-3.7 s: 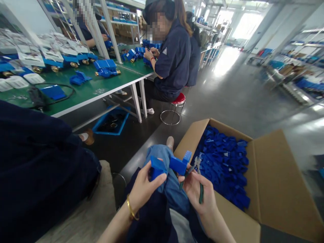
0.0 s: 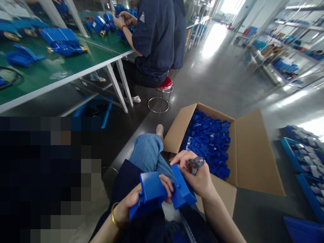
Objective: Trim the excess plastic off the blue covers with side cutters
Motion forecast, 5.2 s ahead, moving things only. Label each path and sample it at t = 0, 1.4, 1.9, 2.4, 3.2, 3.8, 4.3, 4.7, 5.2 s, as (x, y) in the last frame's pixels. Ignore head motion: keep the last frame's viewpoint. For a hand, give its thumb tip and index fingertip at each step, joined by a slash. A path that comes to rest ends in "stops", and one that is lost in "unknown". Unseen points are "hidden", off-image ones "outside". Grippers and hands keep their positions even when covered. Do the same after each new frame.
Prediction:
blue plastic cover: (149, 194) (118, 167) (121, 168) (144, 168) (151, 183) (151, 180) (154, 181) stops
blue plastic cover: (182, 188) (154, 181) stops
green-handled side cutters: (195, 164) (162, 170) (172, 168) (163, 162) (161, 169) (160, 183) (157, 183) stops
left hand: (139, 191)/(164, 193) (106, 161)/(130, 150) (114, 161)/(133, 160) (136, 159)/(154, 159) (152, 204)/(152, 168) (159, 198)/(155, 163) (162, 199)/(159, 165) (162, 200)/(160, 166) (163, 201)/(160, 166)
right hand: (178, 163)/(182, 168) (156, 173)/(159, 173) (169, 156)/(169, 161) (150, 179)/(152, 159) (164, 194)/(159, 169) (180, 178)/(161, 167) (172, 178)/(160, 169) stops

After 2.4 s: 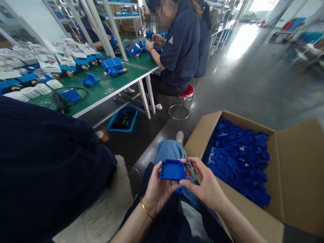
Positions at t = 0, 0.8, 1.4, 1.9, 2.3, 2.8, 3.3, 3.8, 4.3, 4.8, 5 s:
blue plastic cover: (173, 170) (182, 185) (183, 181) (186, 182) (187, 183) (187, 183) (187, 184) (187, 185) (187, 186) (185, 185) (184, 185)
green-handled side cutters: (190, 167) (189, 173) (191, 186) (188, 185) (187, 185) (188, 186) (188, 186) (187, 187) stops
left hand: (166, 160)/(182, 163) (184, 204)/(182, 171) (190, 199)/(186, 166) (194, 201)/(190, 168) (194, 202)/(191, 169) (194, 203)/(190, 169) (194, 204)/(190, 170) (193, 205)/(190, 169) (193, 207)/(192, 172) (191, 204)/(189, 171) (191, 202)/(188, 171)
right hand: (179, 181)/(180, 163) (194, 198)/(187, 173) (211, 185)/(191, 171) (203, 184)/(190, 173) (202, 185)/(189, 173) (202, 184)/(189, 171) (202, 183)/(189, 172) (201, 185)/(189, 173) (199, 189)/(189, 178) (198, 188)/(191, 180) (198, 186)/(191, 178)

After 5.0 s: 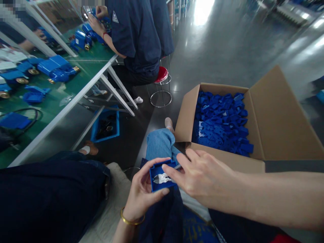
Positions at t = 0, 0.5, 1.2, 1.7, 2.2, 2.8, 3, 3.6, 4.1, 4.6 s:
blue plastic cover: (163, 176) (141, 157) (152, 168) (139, 162) (145, 167) (151, 168) (148, 167) (150, 168) (154, 170) (157, 172)
green-handled side cutters: (164, 178) (169, 145) (157, 142) (175, 151) (168, 158) (170, 159) (171, 158) (170, 160) (172, 162) (174, 164)
left hand: (171, 190)/(165, 161) (149, 159)/(138, 145) (154, 183)/(165, 152) (149, 178)/(145, 148) (163, 179)/(151, 150) (168, 181)/(156, 151) (166, 180)/(154, 151) (168, 183)/(155, 151) (169, 186)/(159, 153) (170, 196)/(163, 156)
right hand: (176, 172)/(170, 166) (183, 147)/(174, 141) (158, 152)/(150, 149) (203, 153)/(180, 144) (186, 154)/(168, 143) (181, 154)/(170, 143) (181, 153)/(171, 143) (180, 154)/(171, 146) (180, 156)/(174, 150) (183, 158)/(176, 155)

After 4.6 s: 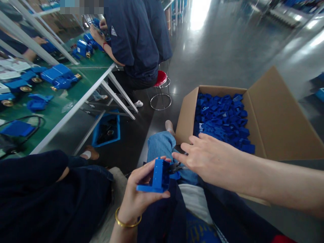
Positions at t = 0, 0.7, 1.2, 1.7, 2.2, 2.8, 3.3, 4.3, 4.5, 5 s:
blue plastic cover: (159, 177) (161, 168) (136, 163) (134, 172) (141, 175) (143, 174) (149, 176) (128, 173) (148, 175) (157, 177)
green-handled side cutters: (175, 167) (175, 164) (192, 122) (163, 155) (160, 159) (160, 161) (163, 163) (163, 148) (159, 147) (167, 139)
left hand: (172, 201)/(164, 161) (172, 179)/(162, 153) (144, 169)/(137, 151) (148, 176)/(135, 155) (158, 179)/(141, 154) (161, 179)/(144, 155) (166, 182)/(152, 156) (144, 174)/(124, 157) (161, 195)/(138, 162) (135, 168)/(159, 154)
right hand: (185, 162)/(178, 158) (186, 160)/(184, 159) (184, 124)/(175, 129) (176, 153)/(163, 150) (167, 150)/(158, 144) (167, 151)/(162, 145) (172, 151)/(172, 152) (157, 160)/(157, 161) (156, 162)/(150, 158) (171, 151)/(162, 136)

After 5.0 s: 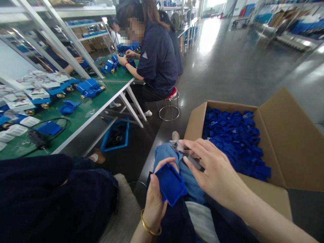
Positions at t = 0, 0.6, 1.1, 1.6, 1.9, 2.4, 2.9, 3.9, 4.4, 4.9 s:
blue plastic cover: (171, 184) (168, 184) (169, 182) (171, 179) (169, 181) (162, 184) (167, 185) (167, 185) (168, 183) (147, 189)
green-handled side cutters: (182, 148) (170, 180) (170, 178) (170, 178) (169, 178) (230, 124) (173, 173) (168, 180) (168, 181) (271, 123)
left hand: (152, 172)/(171, 162) (148, 190)/(168, 169) (149, 186)/(170, 166) (152, 184)/(172, 166) (151, 184)/(171, 167) (146, 173)/(162, 170) (148, 177)/(163, 169) (149, 179)/(165, 171) (150, 175)/(164, 167) (139, 173)/(151, 176)
right hand: (185, 160)/(178, 146) (186, 188)/(175, 170) (179, 181)/(174, 169) (178, 184)/(174, 171) (180, 187)/(172, 176) (217, 138)/(212, 124) (187, 184)/(176, 176) (182, 189)/(171, 185) (180, 194)/(166, 177) (234, 134)/(220, 127)

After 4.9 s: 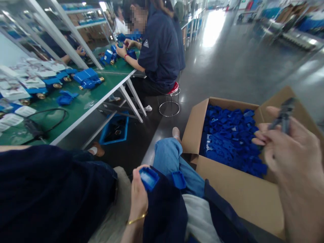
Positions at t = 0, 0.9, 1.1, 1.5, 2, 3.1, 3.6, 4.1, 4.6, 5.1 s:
blue plastic cover: (149, 178) (171, 182) (176, 167) (166, 171) (172, 174) (176, 177) (171, 169) (172, 168) (170, 167) (166, 166)
green-handled side cutters: (285, 115) (177, 158) (186, 149) (187, 156) (190, 164) (189, 166) (213, 138) (201, 147) (195, 156) (197, 149)
left hand: (141, 163)/(153, 166) (174, 154)/(183, 170) (176, 167)/(176, 156) (182, 177)/(172, 154) (188, 182)/(178, 155) (188, 184)/(183, 160) (186, 179)/(176, 155) (186, 183)/(175, 155) (180, 185)/(173, 155) (165, 176)/(171, 158)
right hand: (243, 126)/(227, 119) (176, 173)/(174, 169) (178, 161)/(179, 156) (187, 164)/(182, 159) (201, 159)/(188, 155) (201, 163)/(198, 162) (221, 140)/(215, 139) (201, 154)/(202, 152) (194, 168)/(195, 166) (191, 159)/(193, 157)

